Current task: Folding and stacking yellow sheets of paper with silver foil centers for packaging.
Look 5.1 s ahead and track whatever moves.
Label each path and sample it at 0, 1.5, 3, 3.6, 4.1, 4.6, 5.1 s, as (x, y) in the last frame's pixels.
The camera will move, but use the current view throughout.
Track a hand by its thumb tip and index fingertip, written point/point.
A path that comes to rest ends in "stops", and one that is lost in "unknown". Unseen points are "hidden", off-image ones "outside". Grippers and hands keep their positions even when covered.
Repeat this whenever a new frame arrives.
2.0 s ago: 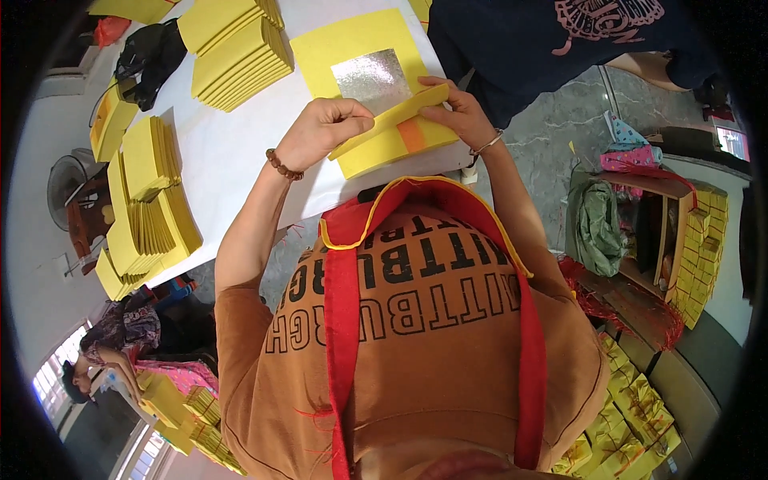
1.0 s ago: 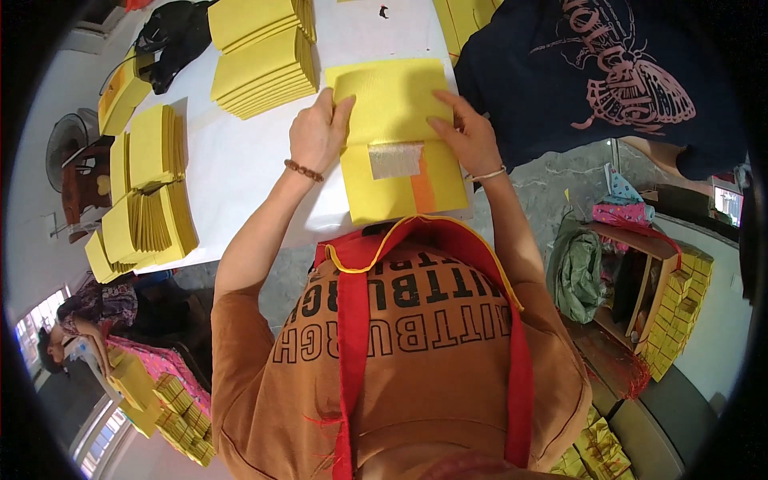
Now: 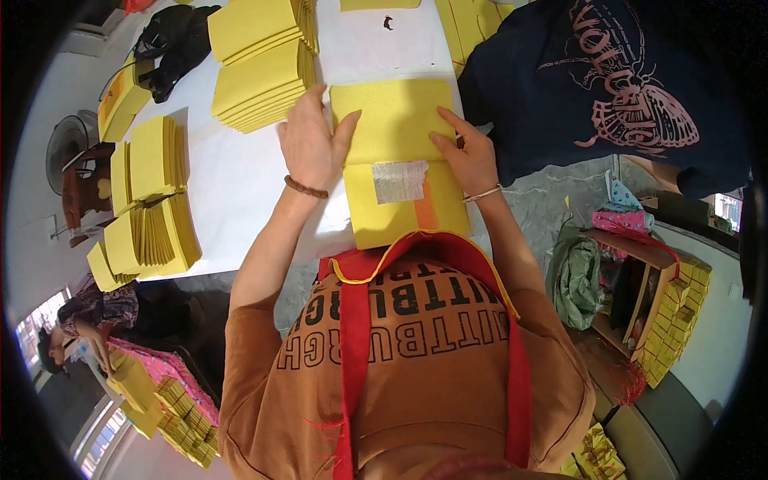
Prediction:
yellow paper sheet with silver foil: (394, 121) (333, 119) (288, 144) (280, 154) stops
left hand: (352, 113)/(332, 103) (316, 153)/(329, 114) (293, 177)/(279, 138) (394, 240)/(401, 219) (389, 208)/(387, 207) (386, 204)/(385, 206) (373, 216)/(386, 173)
right hand: (435, 137)/(440, 108) (477, 114)/(476, 87) (379, 139)/(363, 121) (432, 175)/(422, 167) (448, 160)/(429, 173) (453, 163)/(430, 172) (436, 171)/(425, 156)

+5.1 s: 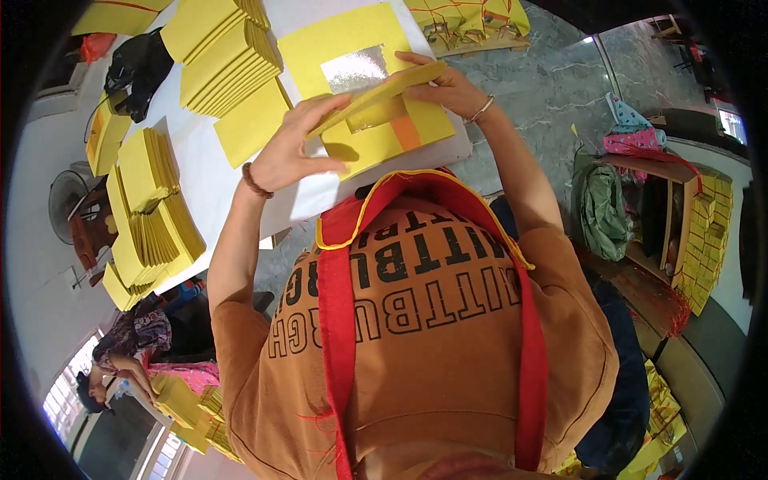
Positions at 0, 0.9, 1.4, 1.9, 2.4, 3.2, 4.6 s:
yellow paper sheet with silver foil: (360, 82) (355, 94) (354, 91) (352, 87) (361, 86) (367, 101) (359, 78)
left hand: (347, 146)/(348, 99) (328, 123)/(321, 140) (331, 137)/(323, 143) (319, 117)/(322, 129) (317, 142)/(308, 122) (341, 166)/(340, 149) (328, 119)/(309, 100)
right hand: (409, 95)/(394, 83) (409, 107)/(404, 85) (415, 117)/(410, 98) (407, 112)/(404, 90) (401, 116)/(431, 52) (415, 142)/(411, 126) (421, 102)/(416, 84)

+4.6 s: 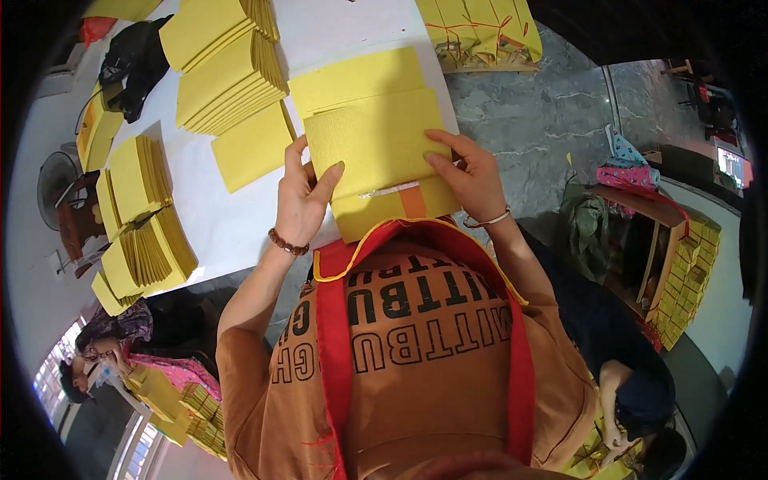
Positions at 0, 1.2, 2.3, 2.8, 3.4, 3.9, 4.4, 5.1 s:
yellow paper sheet with silver foil: (376, 142) (381, 138) (404, 101) (380, 121) (380, 123) (377, 114) (375, 126) (373, 133)
left hand: (334, 165)/(315, 139) (367, 130)/(360, 88) (364, 110)/(359, 80) (359, 106)/(354, 95) (339, 174)/(328, 85) (334, 113)/(295, 74) (331, 90)/(325, 91) (338, 100)/(328, 105)
right hand: (432, 158)/(429, 136) (431, 155)/(430, 133) (455, 130)/(492, 76) (425, 112)/(432, 68) (432, 127)/(431, 104) (408, 132)/(410, 103) (418, 130)/(435, 79) (418, 137)/(417, 105)

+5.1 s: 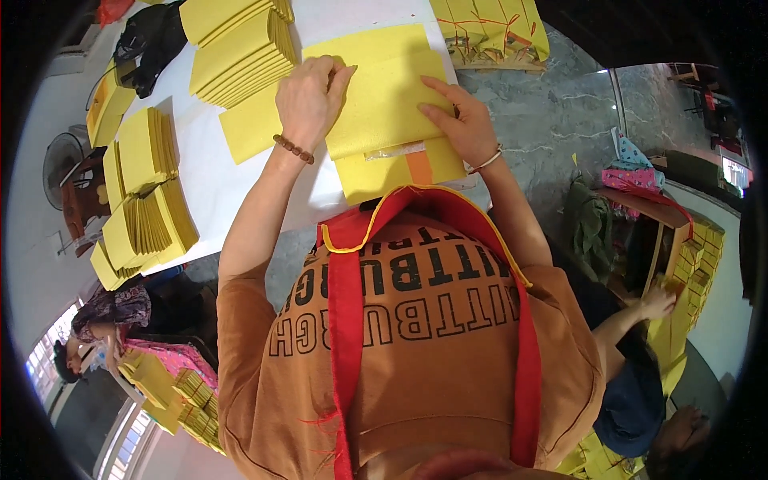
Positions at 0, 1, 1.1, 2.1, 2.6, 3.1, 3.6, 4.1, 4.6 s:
yellow paper sheet with silver foil: (382, 104) (389, 104) (389, 102) (379, 104) (383, 102) (407, 86) (348, 105) (241, 126) (265, 120)
left hand: (350, 71)/(340, 77) (381, 112)/(391, 81) (381, 111)/(389, 80) (380, 142)/(387, 98) (380, 154)/(390, 122) (371, 124)/(392, 90) (310, 128)/(268, 89) (213, 147)/(212, 135) (238, 135)/(218, 123)
right hand: (426, 110)/(425, 80) (396, 178)/(381, 157) (396, 177)/(380, 156) (403, 157)/(392, 119) (422, 122)/(418, 88) (483, 80)/(457, 50) (395, 126)/(446, 47) (527, 85)/(529, 61) (507, 85)/(500, 74)

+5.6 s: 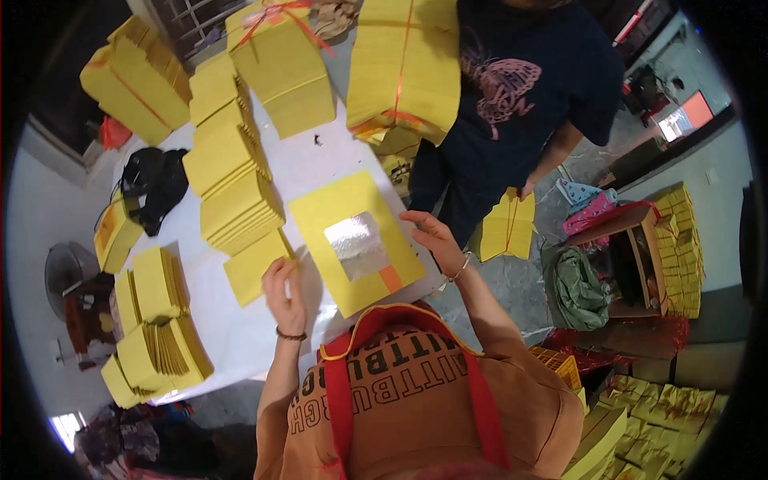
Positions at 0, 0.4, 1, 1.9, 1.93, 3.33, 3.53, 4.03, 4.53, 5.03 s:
left hand: (293, 277)/(286, 262) (309, 269)/(315, 253) (352, 296)/(348, 274) (355, 287)/(356, 287) (355, 286)/(356, 288) (350, 277)/(356, 277) (344, 295)/(348, 264) (343, 300)/(348, 284) (327, 258)/(326, 256) (327, 251)/(301, 230)
right hand: (412, 232)/(404, 215) (409, 225)/(393, 215) (416, 254)/(403, 249) (428, 238)/(398, 254) (429, 238)/(397, 253) (403, 262)/(393, 248) (402, 255)/(396, 244) (412, 273)/(400, 266) (390, 244)/(389, 222) (390, 243)/(388, 220)

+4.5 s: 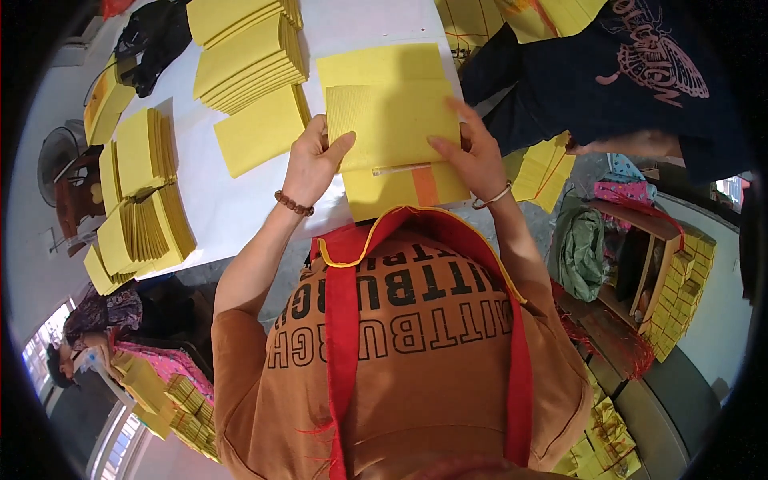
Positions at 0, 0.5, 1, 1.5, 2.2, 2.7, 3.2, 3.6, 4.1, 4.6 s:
yellow paper sheet with silver foil: (392, 125) (391, 122) (393, 117) (394, 121) (397, 123) (386, 120) (258, 132) (263, 129) (263, 128) (266, 137)
yellow paper sheet with silver foil: (406, 190) (406, 190) (406, 190) (406, 190) (406, 190) (406, 190) (406, 190) (406, 190) (406, 190) (393, 129)
left hand: (350, 135)/(348, 132) (353, 128)/(323, 95) (411, 156)/(415, 100) (362, 149)/(384, 106) (402, 154)/(410, 133) (395, 142)/(408, 122) (261, 154)/(264, 125) (272, 155)/(274, 124) (278, 155)/(276, 127) (387, 203)/(397, 181)
right hand: (435, 140)/(440, 112) (434, 138)/(439, 108) (422, 146)/(428, 108) (396, 193)/(378, 161) (471, 113)/(450, 91) (465, 114)/(446, 91) (502, 108)/(486, 94) (477, 117)/(468, 101) (469, 126)/(467, 106) (446, 147)/(437, 142)

